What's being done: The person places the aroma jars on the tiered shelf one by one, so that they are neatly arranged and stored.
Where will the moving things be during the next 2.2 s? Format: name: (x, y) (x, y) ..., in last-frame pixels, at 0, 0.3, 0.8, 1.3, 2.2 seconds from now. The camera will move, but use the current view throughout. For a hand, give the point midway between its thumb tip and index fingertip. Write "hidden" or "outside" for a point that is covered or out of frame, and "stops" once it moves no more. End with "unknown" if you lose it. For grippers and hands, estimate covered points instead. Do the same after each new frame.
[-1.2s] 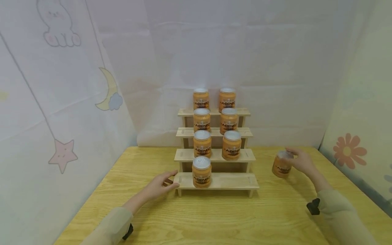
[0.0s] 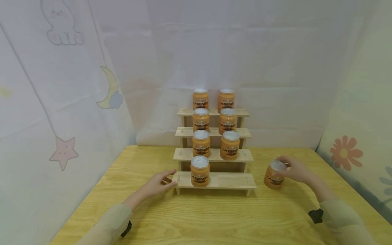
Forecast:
orange aroma jar with silver lid: (275, 175) (274, 178) (269, 180) (258, 173) hidden
right hand: (270, 166) (269, 170) (264, 171) (252, 163) unknown

